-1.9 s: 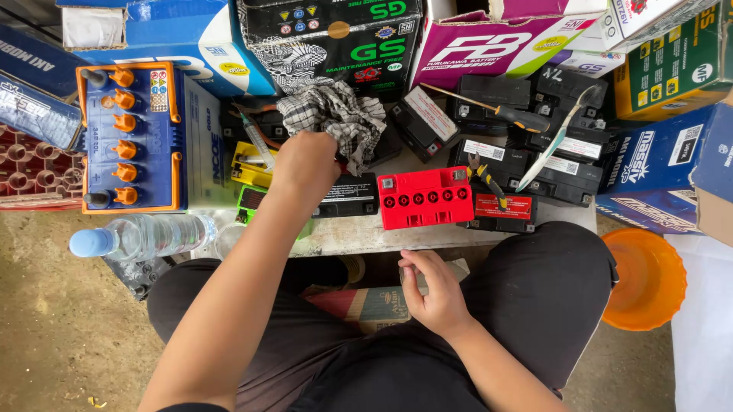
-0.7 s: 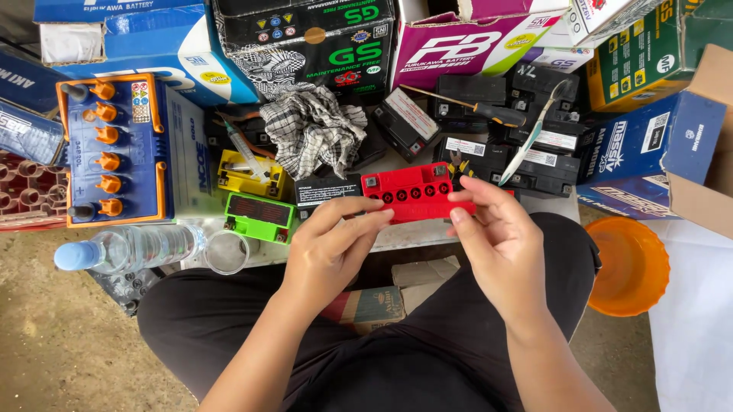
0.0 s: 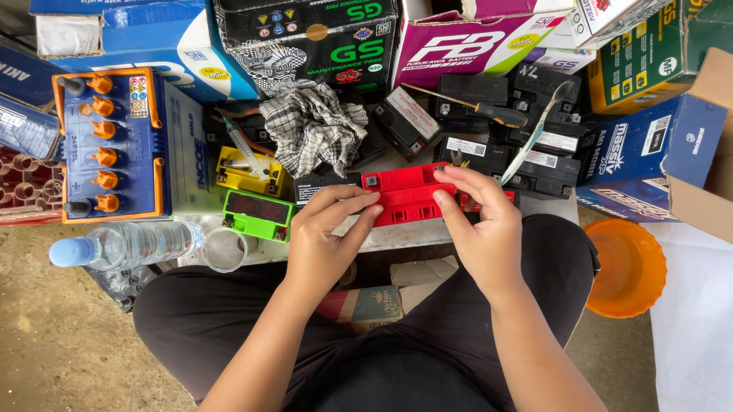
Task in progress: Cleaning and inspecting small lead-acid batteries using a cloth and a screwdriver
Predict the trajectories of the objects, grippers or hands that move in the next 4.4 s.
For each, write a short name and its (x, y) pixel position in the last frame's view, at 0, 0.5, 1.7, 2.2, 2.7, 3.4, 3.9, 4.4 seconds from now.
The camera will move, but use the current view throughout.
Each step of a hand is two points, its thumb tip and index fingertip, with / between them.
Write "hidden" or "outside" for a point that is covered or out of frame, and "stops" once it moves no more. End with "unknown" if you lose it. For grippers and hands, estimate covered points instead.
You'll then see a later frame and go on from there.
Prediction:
left hand: (376, 206)/(379, 194) (381, 199)/(378, 191) (391, 189)/(383, 169) (401, 194)/(381, 173) (380, 194)/(379, 164) (383, 197)/(380, 171) (386, 197)/(380, 171) (398, 198)/(381, 171)
right hand: (436, 193)/(443, 170) (442, 186)/(445, 163) (438, 174)/(444, 143) (414, 184)/(433, 142) (414, 183)/(441, 141) (411, 190)/(445, 137) (413, 191)/(447, 141) (426, 188)/(445, 141)

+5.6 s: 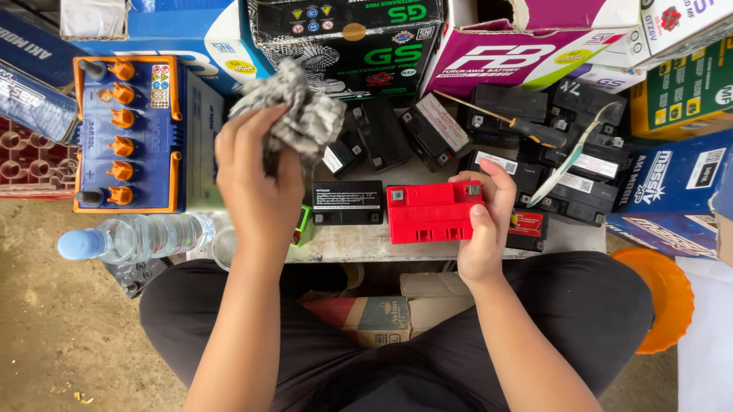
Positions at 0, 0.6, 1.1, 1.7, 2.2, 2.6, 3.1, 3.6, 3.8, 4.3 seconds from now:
red battery cap strip: (435, 213) (432, 211) (434, 211) (435, 210) (435, 210) (436, 210) (435, 212) (434, 212) (433, 210) (446, 250)
small red battery: (434, 212) (431, 210) (433, 210) (433, 209) (434, 210) (435, 209) (433, 210) (433, 211) (432, 209) (446, 248)
black and white checkered cloth: (293, 112) (336, 194) (334, 200) stops
left hand: (286, 145)/(287, 106) (362, 218)/(354, 173) (415, 209)/(407, 164) (424, 205)/(411, 164) (436, 211)/(412, 164) (439, 215)/(409, 163) (414, 207)/(404, 167) (399, 206)/(398, 171) (412, 220)/(403, 172) (439, 286)/(426, 215)
right hand: (472, 206)/(481, 161) (473, 202)/(464, 163) (473, 202)/(475, 161) (474, 202)/(476, 161) (455, 206)/(464, 154) (450, 208)/(471, 152) (463, 206)/(472, 156) (477, 201)/(477, 158) (483, 197)/(473, 157) (516, 239)/(488, 195)

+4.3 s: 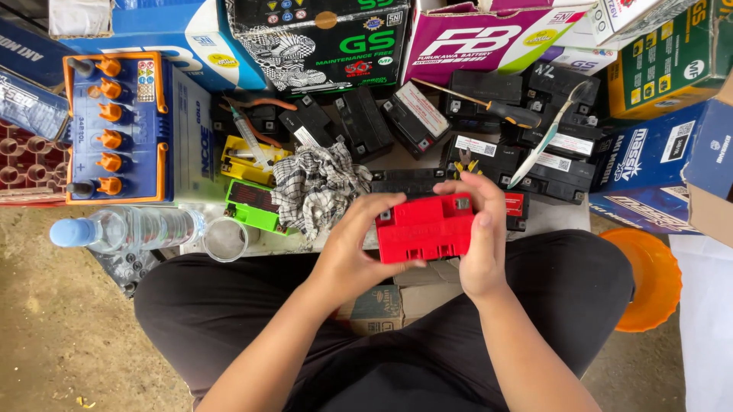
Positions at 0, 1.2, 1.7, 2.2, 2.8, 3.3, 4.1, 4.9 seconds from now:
red battery cap strip: (425, 230) (407, 251) (409, 244) stops
small red battery: (425, 228) (407, 249) (408, 242) stops
black and white checkered cloth: (318, 189) (318, 189) (318, 189) (312, 184) (311, 185) (296, 187) stops
left hand: (420, 265)/(403, 195) (391, 266)/(388, 222) (395, 269)/(380, 221) (365, 191)/(363, 162) (367, 176)/(359, 149) (392, 147)/(373, 123) (346, 172)/(351, 164) (341, 172)/(345, 165)
right hand: (487, 212)/(462, 174) (416, 271)/(416, 222) (413, 267)/(430, 221) (426, 187)/(427, 171) (430, 148)/(429, 131) (429, 146)/(430, 129) (360, 126)/(371, 87) (352, 137)/(372, 94)

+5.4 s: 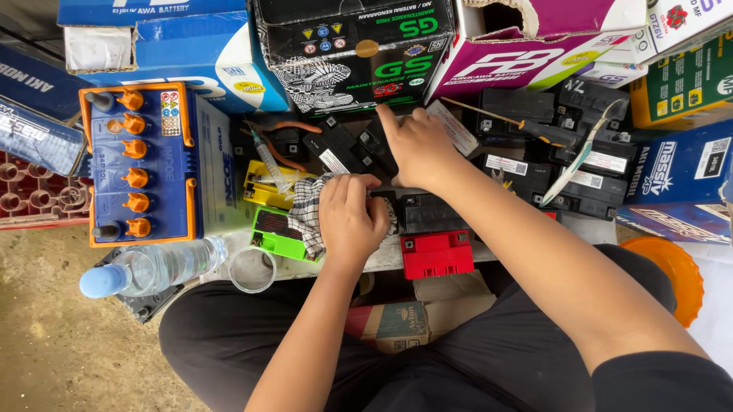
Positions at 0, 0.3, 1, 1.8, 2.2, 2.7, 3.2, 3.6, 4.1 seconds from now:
black and white checkered cloth: (320, 213) (321, 212) (326, 210) (360, 210) (430, 212) (406, 216) (425, 221) (339, 214) (328, 233)
small black battery with handwriting: (379, 142) (379, 141) (414, 137) (462, 209) (475, 198) (476, 207) (481, 207) (468, 206) (465, 207)
left hand: (370, 196)/(378, 185) (368, 196)/(378, 186) (372, 207)/(381, 191) (361, 195)/(373, 176) (481, 216)/(507, 192) (427, 204)/(435, 182) (454, 220)/(465, 196) (367, 203)/(371, 186) (390, 227)/(408, 167)
right hand: (397, 180)/(383, 107) (391, 170)/(378, 105) (417, 178)/(423, 95) (461, 245)/(464, 156) (532, 219)/(543, 171) (508, 211)/(496, 176) (511, 211)/(496, 178) (512, 210)/(513, 168) (527, 148)/(529, 120)

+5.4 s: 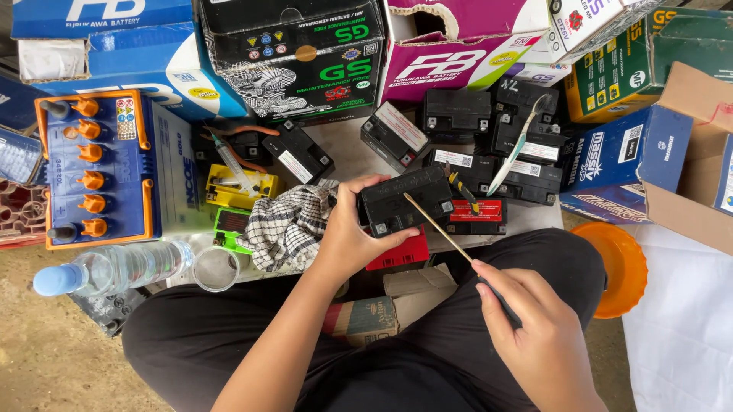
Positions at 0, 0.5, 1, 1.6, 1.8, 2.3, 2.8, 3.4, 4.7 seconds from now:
screwdriver with black and orange handle: (473, 263) (461, 265) (439, 266) (474, 269) (476, 267) (493, 257) (478, 264) (494, 252) (476, 258)
right hand: (483, 292)/(479, 265) (471, 294)/(465, 269) (436, 289)/(441, 267) (473, 291)/(475, 266) (479, 291)/(479, 265) (502, 289)/(495, 258) (477, 287)/(479, 264) (498, 278)/(498, 250) (469, 275)/(474, 253)

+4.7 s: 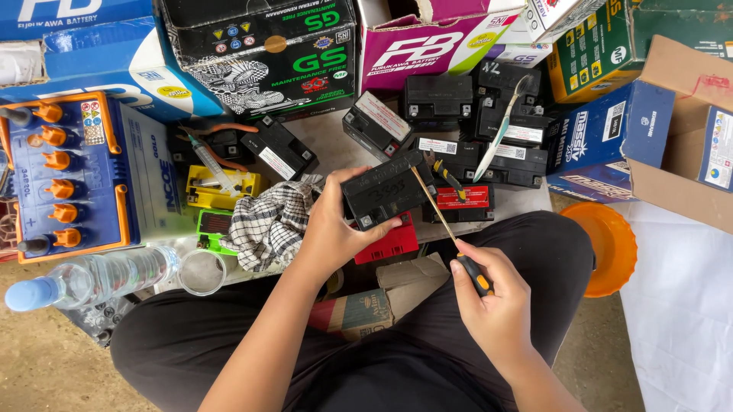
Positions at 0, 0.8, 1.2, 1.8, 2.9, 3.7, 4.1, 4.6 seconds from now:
screwdriver with black and orange handle: (459, 251) (473, 244) (461, 247) (472, 249) (449, 250) stops
right hand: (453, 268)/(457, 245) (472, 263)/(473, 237) (455, 265)/(458, 241) (472, 268)/(473, 244) (444, 267)/(449, 246) (441, 266)/(447, 247) (439, 269)/(444, 248) (438, 265)/(446, 239)

